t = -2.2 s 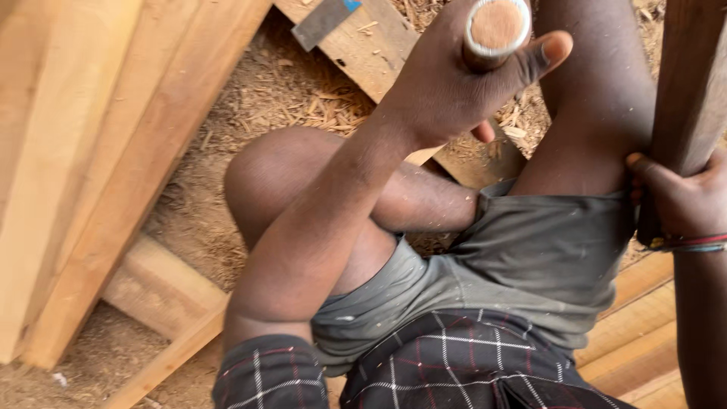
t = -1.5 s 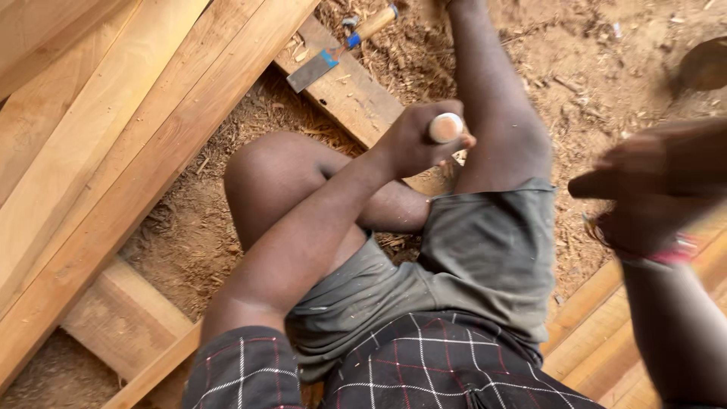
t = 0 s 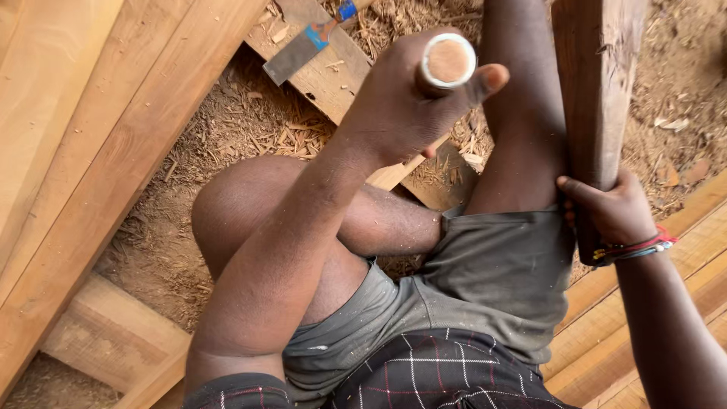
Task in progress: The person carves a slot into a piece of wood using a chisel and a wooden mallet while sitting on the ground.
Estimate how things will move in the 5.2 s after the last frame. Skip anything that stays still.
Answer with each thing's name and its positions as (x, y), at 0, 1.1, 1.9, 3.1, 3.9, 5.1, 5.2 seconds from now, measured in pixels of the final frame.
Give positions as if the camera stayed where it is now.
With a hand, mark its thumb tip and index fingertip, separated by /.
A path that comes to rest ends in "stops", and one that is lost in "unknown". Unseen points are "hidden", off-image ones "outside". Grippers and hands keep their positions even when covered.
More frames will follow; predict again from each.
wooden mallet: (595, 102) (525, 159) (592, 111) (587, 98) (567, 90) stops
narrow chisel with silver ferrule: (441, 74) hidden (509, 55) (584, 84) stops
wide chisel with blue label: (329, 25) (329, 25) (329, 25) outside (453, 104) (456, 119) (456, 122)
left hand: (502, 85)/(454, 97) (506, 169)/(503, 152) (442, 58)/(430, 4) outside/(438, 2) (496, 121)/(475, 120) (498, 132)/(478, 130) (498, 133)/(477, 132)
right hand: (562, 181)/(573, 185) (609, 205)/(629, 187) (548, 174)/(552, 177) (549, 172)/(554, 183) (539, 170)/(552, 172) (542, 174)/(551, 178) (540, 174)/(550, 178)

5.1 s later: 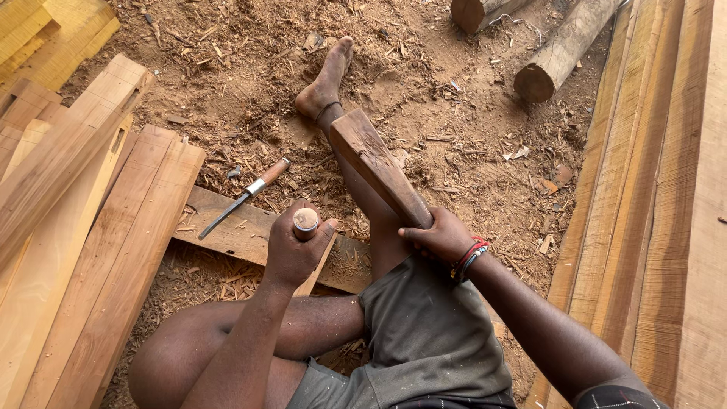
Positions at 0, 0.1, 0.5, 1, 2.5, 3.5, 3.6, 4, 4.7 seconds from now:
wooden mallet: (384, 177) (382, 177) (382, 178) (381, 177) (388, 178) (396, 192) (396, 191) (396, 190) (394, 180)
wide chisel with blue label: (304, 227) (306, 229) (308, 229) (307, 226) (293, 226) (291, 242) (289, 242) (294, 241) (284, 244)
left hand: (333, 223)/(319, 227) (335, 224)/(320, 229) (337, 224)/(321, 230) (334, 223)/(320, 228) (325, 216)/(308, 216) (319, 224)/(306, 239) (317, 224)/(304, 240) (320, 225)/(308, 240) (304, 224)/(295, 237)
right hand: (400, 234)/(416, 233) (400, 234)/(416, 234) (400, 234)/(415, 230) (400, 234)/(413, 229) (403, 235)/(423, 247) (406, 236)/(420, 240) (406, 236)/(420, 240) (405, 236)/(418, 237) (408, 236)/(416, 226)

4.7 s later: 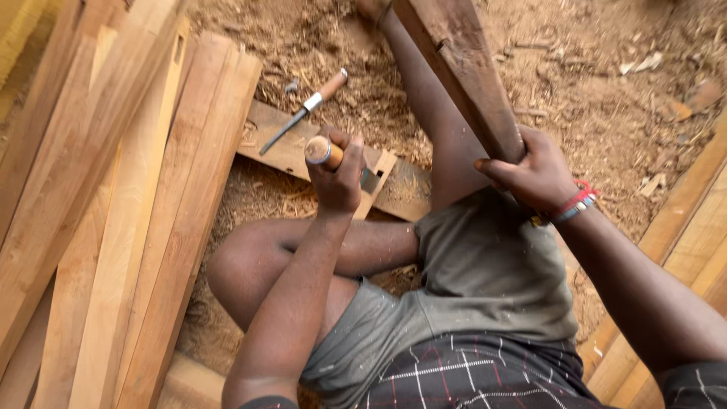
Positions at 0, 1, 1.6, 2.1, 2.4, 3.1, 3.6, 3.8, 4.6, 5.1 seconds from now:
wooden mallet: (471, 91) (451, 78) (470, 91) (501, 104) (496, 73) (477, 90) (476, 84) (456, 84) (483, 78) (452, 92)
wide chisel with blue label: (338, 161) (346, 160) (362, 175) (370, 175) (320, 122) (362, 186) (394, 197) (417, 205) (348, 178) (345, 176)
left hand: (360, 141)/(350, 155) (355, 137)/(351, 145) (376, 145)/(364, 159) (377, 147)/(374, 157) (333, 105)/(341, 116) (377, 151)/(371, 166) (424, 181)/(400, 189) (444, 198)/(422, 202) (377, 151)/(367, 169) (372, 153)/(363, 170)
right hand: (480, 161)/(491, 149) (496, 96)/(513, 95) (515, 129)/(542, 103) (536, 149)/(561, 126) (498, 158)/(514, 150) (498, 162)/(509, 142) (488, 157)/(504, 143) (482, 159)/(498, 126) (493, 155)/(509, 152) (480, 163)/(494, 140)

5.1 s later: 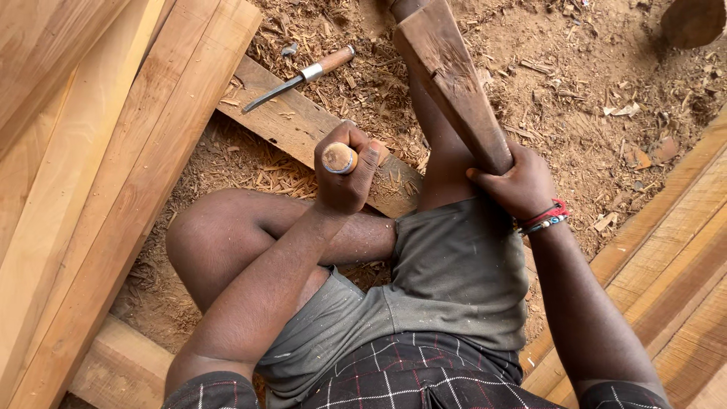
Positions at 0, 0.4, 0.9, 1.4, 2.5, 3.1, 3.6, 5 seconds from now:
wooden mallet: (460, 97) (559, 86) (573, 40) (529, 104) (627, 127) (559, 88) (618, 120) (509, 90)
wide chisel with blue label: (343, 161) (355, 138) (388, 150) (388, 153) (397, 170) (388, 214) (393, 154) (364, 112)
left hand: (376, 143)/(362, 159) (388, 127)/(375, 142) (408, 139)/(394, 145) (414, 127)/(398, 144) (426, 160)/(412, 157) (419, 228)/(408, 221) (415, 142)/(399, 148) (394, 109)/(388, 99)
right hand: (472, 173)/(489, 154) (496, 160)/(508, 156) (539, 128)/(563, 128) (538, 132)/(568, 132) (563, 144)/(583, 159) (531, 182)/(552, 170) (549, 148)/(572, 135) (503, 160)/(500, 157)

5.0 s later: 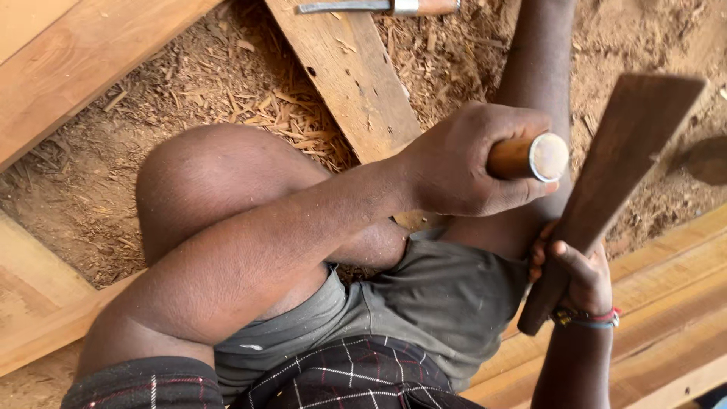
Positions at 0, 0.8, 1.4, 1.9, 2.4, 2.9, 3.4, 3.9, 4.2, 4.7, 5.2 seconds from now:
wooden mallet: (608, 182) outside (521, 207) (565, 209) (567, 203) (576, 198) (577, 199) (580, 195) (580, 194) (644, 273) (578, 270)
wide chisel with blue label: (500, 159) (482, 212) (429, 245) (508, 191) (482, 269) (482, 256) (486, 254) (489, 252) (494, 247) (502, 241) (479, 225)
left hand: (547, 187)/(541, 166) (522, 229)/(490, 223) (451, 255)/(440, 245) (520, 217)/(512, 208) (498, 276)/(512, 274) (511, 290)/(525, 269) (526, 284)/(530, 263) (538, 279)/(534, 261) (544, 277)/(539, 256) (539, 272)/(548, 255) (499, 225)/(496, 230)
right hand: (560, 247)/(548, 231) outside (508, 274)/(540, 266) (513, 259)/(532, 240) (514, 253)/(524, 249) (524, 252)/(530, 247) (524, 252)/(532, 239) (528, 250)/(538, 237) (531, 246)/(538, 237) (566, 290)/(578, 285) (611, 327)/(623, 340)

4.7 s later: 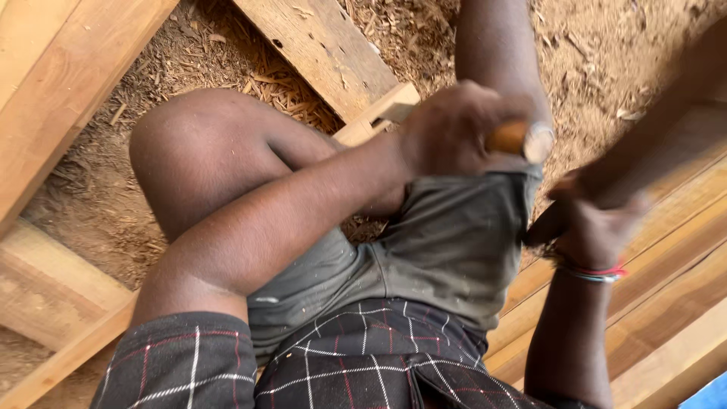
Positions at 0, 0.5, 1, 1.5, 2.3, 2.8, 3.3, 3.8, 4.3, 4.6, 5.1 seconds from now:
wooden mallet: (647, 136) (570, 144) (518, 118) (564, 112) (621, 112) (581, 87) (492, 101) (573, 85) (590, 79) outside (536, 79)
wide chisel with blue label: (483, 133) (460, 128) (445, 142) (468, 90) (476, 102) (441, 119) (459, 89) (478, 56) (427, 59) (434, 61) (418, 71)
left hand: (528, 154)/(530, 130) (481, 124)/(477, 128) (472, 127)/(470, 127) (495, 87)/(484, 88) (506, 113)/(487, 108) (467, 113)/(461, 105) (461, 123)/(460, 105) (523, 56)/(496, 62) (481, 65)/(445, 71) (484, 72)/(455, 78) (467, 84)/(465, 73)
right hand: (572, 180)/(585, 174) (623, 197)/(639, 206) (582, 168)/(601, 171) (514, 176)/(528, 166) (543, 182)/(560, 171) (590, 163)/(611, 160) (559, 148)/(577, 147) (522, 160)/(535, 145) (530, 163)/(551, 151) outside/(706, 190) (566, 164)/(598, 159)

